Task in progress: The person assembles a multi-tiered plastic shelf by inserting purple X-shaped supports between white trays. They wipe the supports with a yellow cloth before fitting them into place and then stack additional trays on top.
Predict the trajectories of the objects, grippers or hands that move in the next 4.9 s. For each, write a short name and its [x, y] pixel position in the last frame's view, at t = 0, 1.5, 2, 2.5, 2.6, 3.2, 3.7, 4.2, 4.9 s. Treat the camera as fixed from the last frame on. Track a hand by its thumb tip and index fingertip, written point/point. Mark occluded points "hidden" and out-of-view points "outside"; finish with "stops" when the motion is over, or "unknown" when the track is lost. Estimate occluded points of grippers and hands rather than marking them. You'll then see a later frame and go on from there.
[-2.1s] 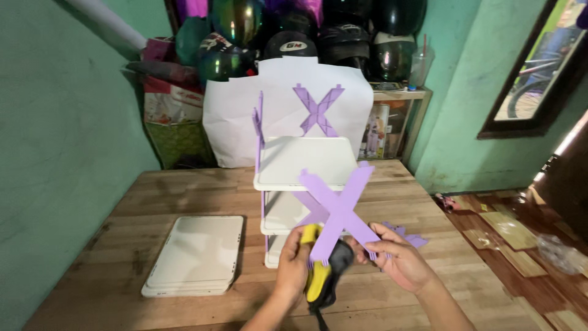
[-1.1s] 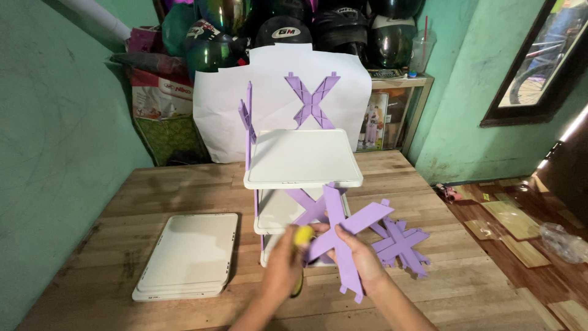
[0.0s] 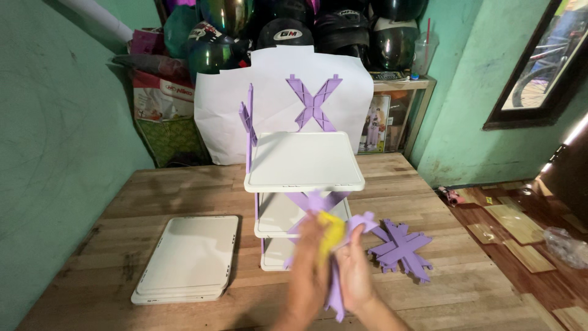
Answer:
purple X-shaped support: [329, 248] [317, 248] [363, 221] [376, 218] [378, 218] [395, 210] [368, 217] [331, 191] [322, 189]
yellow and black cloth: [329, 234] [346, 236] [373, 263] [347, 242] [346, 239] [305, 303] [294, 285] stops
left hand: [325, 254]/[323, 224] [352, 259]/[348, 225] [364, 294]/[383, 268] [336, 269]/[356, 243] [333, 269]/[355, 245] [312, 276]/[313, 259] [326, 243]/[331, 240] [299, 227]/[304, 222] [295, 224]/[295, 217]
right hand: [364, 226]/[317, 216] [350, 248]/[325, 235] [427, 208]/[358, 191] [440, 212]/[370, 188] [441, 212]/[374, 188] [467, 201]/[391, 177] [423, 192]/[357, 187] [362, 223]/[356, 215] [360, 225]/[356, 215]

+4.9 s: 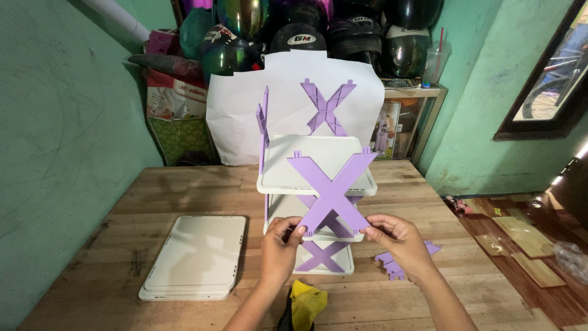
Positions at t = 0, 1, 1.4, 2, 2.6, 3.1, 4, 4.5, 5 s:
purple X-shaped support: [332, 194] [331, 152] [326, 150] [331, 155] [333, 154] [334, 154] [335, 153] [336, 157] [335, 159]
left hand: [304, 228]/[305, 221] [296, 189]/[296, 179] [293, 181]/[292, 171] [296, 185]/[298, 173] [300, 185]/[301, 174] [299, 188]/[300, 176] [313, 210]/[300, 170] [310, 208]/[297, 177] [309, 207]/[296, 179]
right hand: [369, 231]/[365, 221] [364, 194]/[365, 183] [359, 186]/[358, 176] [362, 189]/[360, 180] [365, 189]/[364, 179] [358, 206]/[363, 174] [342, 215]/[367, 172] [343, 214]/[365, 178] [343, 215]/[363, 180]

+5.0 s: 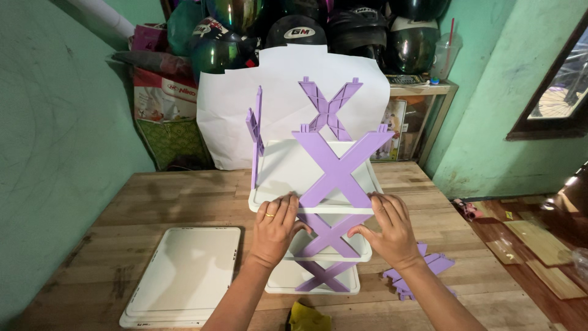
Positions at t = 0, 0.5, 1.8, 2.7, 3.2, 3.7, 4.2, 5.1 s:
purple X-shaped support: [338, 171] [335, 172] [342, 172] [337, 171] [263, 146] stops
white and purple tiered shelf: [314, 211] [314, 211] [314, 211] [314, 211] [314, 211] [316, 209] [336, 215] [321, 215]
left hand: [309, 225]/[294, 194] [307, 225]/[293, 192] [289, 220]/[295, 195] [323, 215]/[305, 182] [320, 218]/[299, 188] [329, 247]/[297, 215] [278, 206]/[269, 189] [263, 199]/[264, 191]
right hand: [348, 234]/[370, 195] [344, 223]/[368, 191] [345, 227]/[337, 204] [384, 216]/[374, 194] [390, 214]/[390, 185] [387, 199]/[380, 193] [330, 254]/[322, 240] [385, 212]/[383, 204]

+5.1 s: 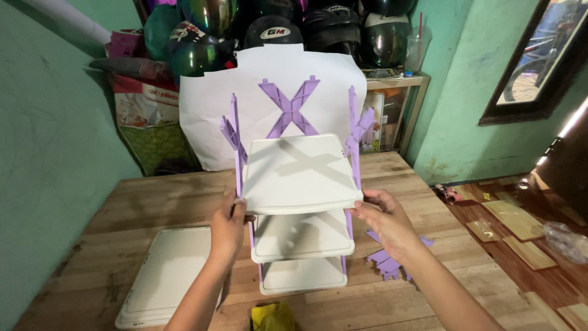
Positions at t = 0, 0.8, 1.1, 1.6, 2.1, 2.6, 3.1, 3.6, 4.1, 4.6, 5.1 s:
white plastic tray: [173, 273] [173, 273] [170, 278] [168, 277] [156, 259] [141, 269] [127, 259] [86, 187] [254, 113] [285, 111] [292, 106]
left hand: [243, 199]/[244, 191] [207, 290]/[209, 283] [202, 313]/[206, 307] [207, 313]/[212, 304] [205, 267]/[201, 256] [196, 264]/[197, 245] [199, 280]/[180, 247] [130, 268]/[47, 210] [219, 180]/[180, 148] [245, 158]/[215, 132] [250, 157]/[220, 132]
right hand: [359, 203]/[359, 194] [295, 286]/[293, 294] [277, 289]/[272, 293] [277, 284]/[273, 286] [293, 256]/[288, 254] [235, 252]/[234, 259] [211, 240]/[207, 234] [233, 191]/[226, 173] [362, 114]/[335, 117] [363, 137]/[357, 121] [366, 139]/[360, 124]

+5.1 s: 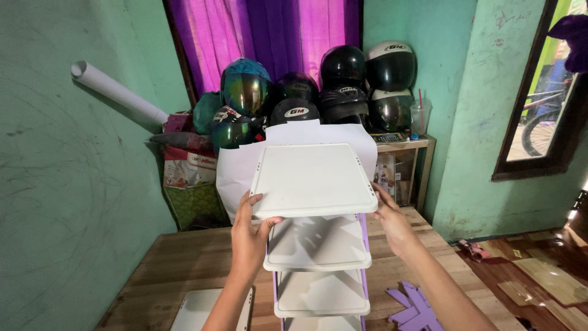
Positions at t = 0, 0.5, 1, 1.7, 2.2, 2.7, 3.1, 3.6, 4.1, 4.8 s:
white and purple tiered shelf: [319, 265] [319, 265] [319, 265] [312, 270] [313, 276] [311, 283] [309, 285] [308, 280] stops
white plastic tray: [313, 179] [315, 183] [313, 176] [308, 180] [307, 189] [306, 189] [305, 185] [311, 186] [299, 176] [305, 185]
left hand: [282, 216]/[259, 197] [277, 215]/[259, 199] [276, 211]/[261, 199] [263, 205]/[256, 194] [237, 194]/[226, 183] [274, 206]/[281, 203] [263, 200]/[269, 197] [262, 201]/[267, 196] [256, 195]/[258, 190] [261, 201]/[264, 196]
right hand: [375, 198]/[369, 185] [371, 199]/[365, 186] [376, 180]/[362, 180] [367, 202]/[358, 195] [315, 235]/[327, 223] [293, 237]/[309, 227] [279, 229]/[295, 223] [275, 233]/[291, 222] stops

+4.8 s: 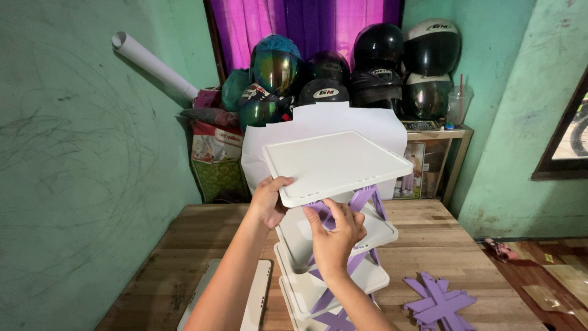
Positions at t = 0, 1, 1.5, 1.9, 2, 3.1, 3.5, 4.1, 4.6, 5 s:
white and purple tiered shelf: [335, 257] [335, 257] [335, 257] [335, 257] [336, 257] [337, 247] [336, 249] [338, 245] [344, 246] [334, 243]
left hand: [290, 178]/[292, 174] [292, 179]/[293, 176] [292, 180]/[293, 176] [291, 181]/[288, 183] [296, 182]/[293, 186] [303, 181]/[312, 189] [303, 184]/[309, 192] [303, 182]/[309, 188] [291, 179]/[302, 185] [276, 168]/[290, 184]
right hand: [303, 210]/[319, 203] [377, 173]/[365, 182] [375, 175]/[372, 183] [371, 175]/[363, 183] [371, 174]/[357, 184] [362, 180]/[350, 192] [363, 182]/[351, 197] [417, 198]/[400, 195] [400, 189]/[392, 185] [385, 199]/[382, 195]

